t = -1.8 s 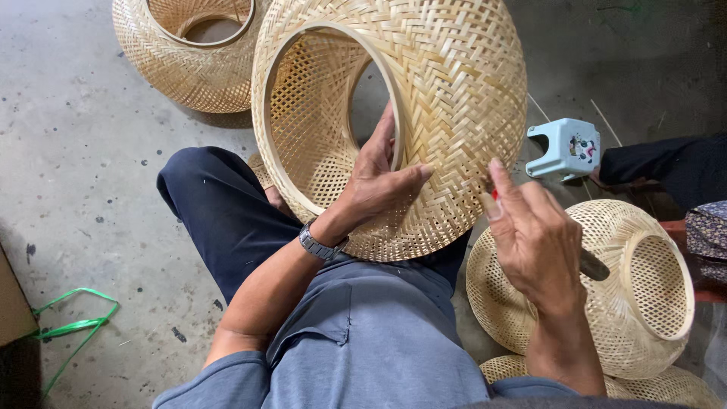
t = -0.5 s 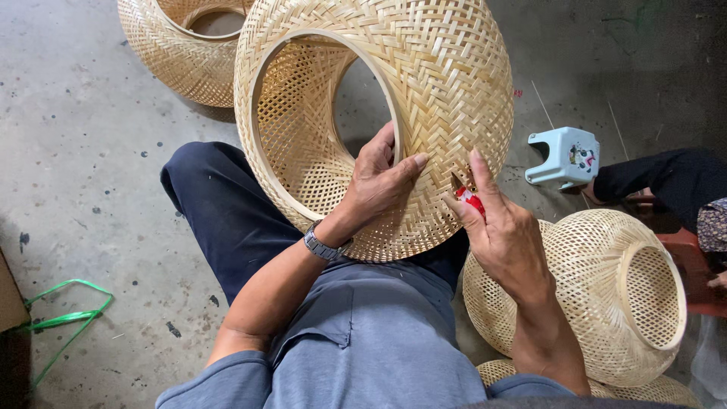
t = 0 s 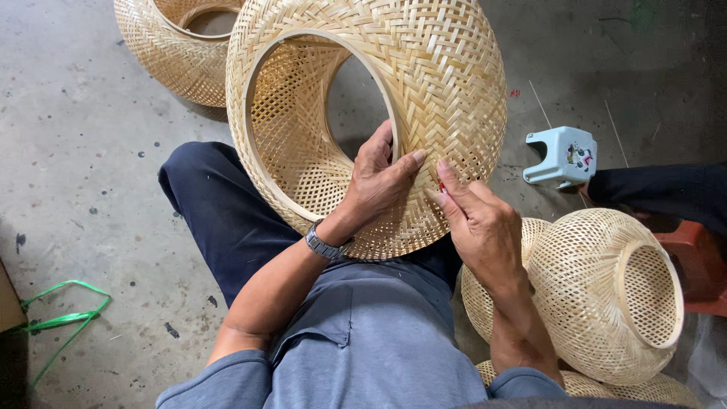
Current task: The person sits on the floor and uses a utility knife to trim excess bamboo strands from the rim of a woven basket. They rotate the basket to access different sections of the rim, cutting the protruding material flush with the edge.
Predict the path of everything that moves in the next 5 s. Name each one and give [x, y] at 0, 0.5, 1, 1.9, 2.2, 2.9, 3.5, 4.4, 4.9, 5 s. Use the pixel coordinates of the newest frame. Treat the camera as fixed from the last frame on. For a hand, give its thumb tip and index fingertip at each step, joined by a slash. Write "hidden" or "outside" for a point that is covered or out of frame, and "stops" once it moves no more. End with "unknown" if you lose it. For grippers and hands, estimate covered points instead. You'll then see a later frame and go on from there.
round woven bamboo basket: [367, 111] [379, 119] [384, 120] [392, 116] stops
wooden-handled knife with red band: [475, 224] [544, 218] [546, 226] [540, 229] [519, 237] [542, 204] [530, 225] [553, 212] [545, 206] [543, 216]
left hand: [420, 154]/[421, 117] [414, 147]/[420, 118] [419, 149]/[422, 118] [425, 150]/[433, 122] stops
right hand: [438, 199]/[439, 162] [546, 165]/[559, 145] [469, 205]/[469, 151] [473, 202]/[475, 158] [452, 206]/[467, 151] [502, 172]/[515, 138] [456, 203]/[456, 148] [466, 203]/[459, 151] [468, 173]/[468, 132] [472, 190]/[466, 149]

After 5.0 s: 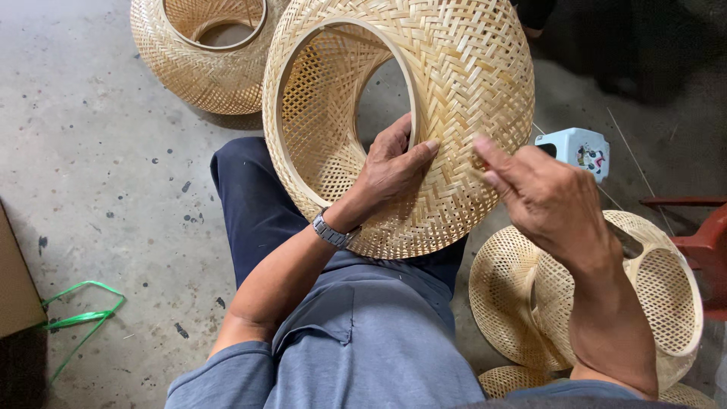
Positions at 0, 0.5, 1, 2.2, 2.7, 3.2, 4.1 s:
round woven bamboo basket: [399, 108] [401, 110] [404, 112] [407, 105] [428, 108] [424, 124] [427, 124]
wooden-handled knife with red band: [554, 204] [550, 209] [563, 214] [568, 186] [537, 205] [527, 209] [525, 230]
left hand: [434, 143]/[444, 116] [433, 142]/[444, 119] [437, 148]/[445, 121] [415, 74]/[429, 80] [432, 84]/[437, 78] [430, 143]/[435, 133] [434, 150]/[448, 119]
right hand: [481, 181]/[475, 140] [468, 191]/[455, 154] [491, 190]/[486, 145] [552, 129]/[569, 101] [527, 165]/[534, 142] [469, 195]/[486, 163] [471, 213]/[482, 189]

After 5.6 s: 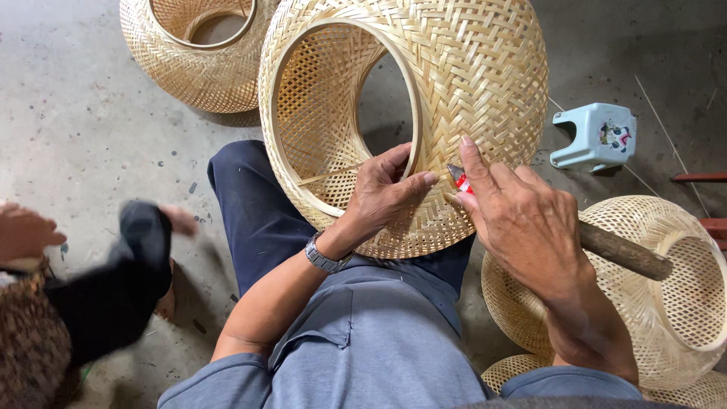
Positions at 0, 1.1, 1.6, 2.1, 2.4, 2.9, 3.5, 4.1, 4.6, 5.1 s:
round woven bamboo basket: [403, 107] [400, 107] [424, 115] [426, 117] [423, 117] [412, 124] [405, 92] [408, 102] stops
wooden-handled knife with red band: [559, 223] [537, 216] [587, 199] [618, 179] [595, 179] [646, 156] [532, 199] [546, 220] [506, 205] [553, 233]
left hand: [433, 176]/[438, 153] [429, 171]/[436, 149] [432, 165]/[441, 153] [436, 176]/[444, 168] [429, 166]/[439, 161] [419, 151]/[428, 149] [434, 168]/[423, 151] [422, 177]/[430, 148] [423, 180]/[430, 151] [437, 170]/[441, 144]
right hand: [456, 204]/[464, 142] [463, 182]/[458, 147] [493, 197]/[485, 138] [477, 205]/[451, 172] [479, 179]/[453, 163] [588, 102]/[604, 62] [525, 154]/[523, 122] [506, 178]/[514, 164] [437, 204]/[440, 171] [484, 198]/[494, 152]

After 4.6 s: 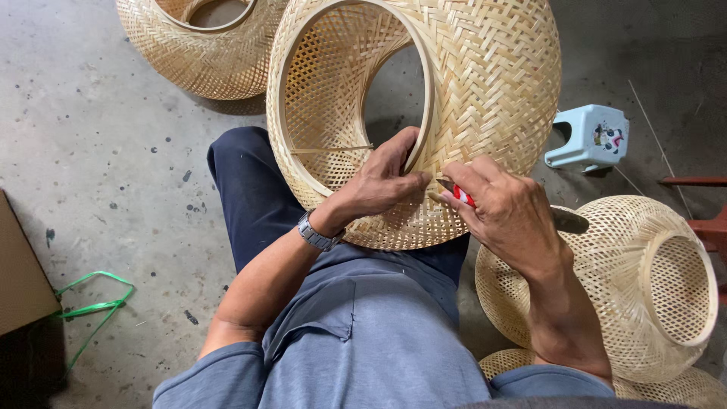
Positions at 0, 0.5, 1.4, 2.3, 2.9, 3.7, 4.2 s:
round woven bamboo basket: [413, 95] [414, 101] [413, 96] [413, 87] [396, 86] stops
wooden-handled knife with red band: [512, 206] [558, 235] [550, 234] [526, 227] [591, 236] [553, 159] [545, 203]
left hand: [428, 177]/[436, 147] [444, 167]/[448, 142] [449, 169]/[454, 145] [438, 111]/[454, 93] [438, 142]/[437, 133] [430, 103]/[441, 104] [442, 166]/[437, 169]
right hand: [442, 202]/[446, 169] [490, 197]/[503, 152] [467, 199]/[462, 160] [528, 177]/[542, 149] [559, 188]/[578, 174] [495, 113]/[553, 58] [494, 171]/[540, 128]

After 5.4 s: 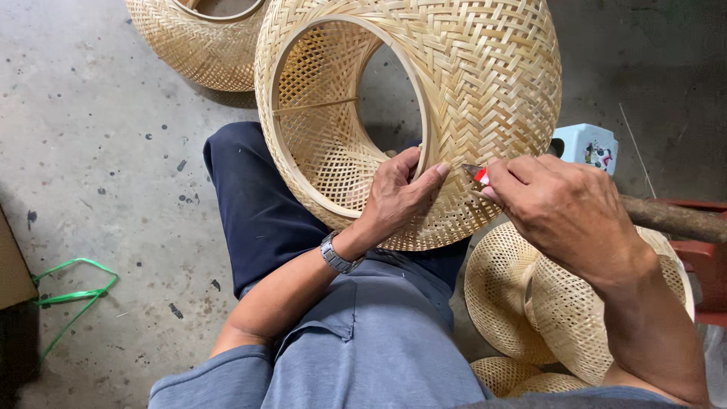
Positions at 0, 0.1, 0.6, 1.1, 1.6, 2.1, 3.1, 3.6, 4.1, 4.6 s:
wooden-handled knife with red band: [596, 202] [596, 201] [599, 186] [595, 203] [594, 209] [601, 155] [599, 195] [598, 217] [596, 224] [581, 215]
left hand: [443, 167]/[441, 173] [443, 167]/[440, 174] [443, 168]/[442, 174] [443, 165]/[442, 165] [448, 162]/[436, 168] [447, 163]/[422, 147] [420, 105]/[448, 108] [435, 137]/[464, 132] stops
right hand: [484, 192]/[503, 177] [484, 193]/[503, 179] [491, 184]/[512, 174] [501, 176]/[508, 177] [493, 190]/[507, 172] [531, 121]/[588, 69] [568, 128]/[576, 100] [486, 198]/[487, 144] [478, 196]/[472, 144] [482, 182]/[465, 154]

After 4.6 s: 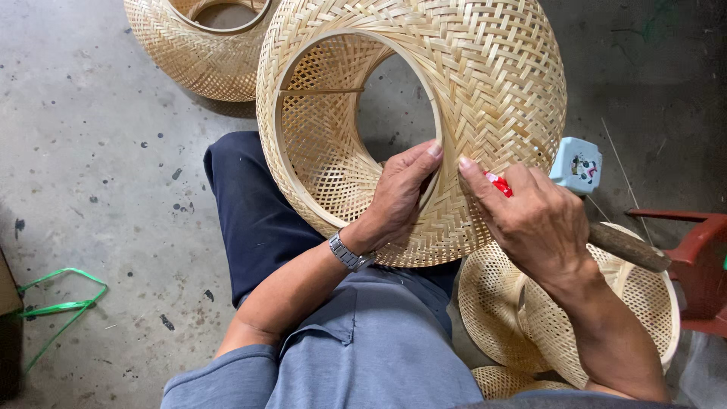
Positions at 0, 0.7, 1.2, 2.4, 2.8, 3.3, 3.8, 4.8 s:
round woven bamboo basket: [411, 115] [411, 115] [413, 116] [427, 122] stops
wooden-handled knife with red band: [570, 220] [595, 224] [604, 220] [605, 194] [604, 193] [604, 206] [614, 226] [608, 208]
left hand: [433, 147]/[461, 145] [430, 140]/[457, 142] [457, 161]/[465, 151] [456, 178]/[464, 158] [459, 181]/[464, 162] [460, 179]/[466, 158] [455, 174]/[462, 160] [465, 181]/[457, 164]
right hand: [476, 189]/[460, 162] [516, 173]/[500, 147] [507, 197]/[528, 167] [519, 193]/[533, 187] [523, 193]/[541, 193] [516, 188]/[537, 199] [514, 194]/[537, 198] [510, 201]/[526, 181]

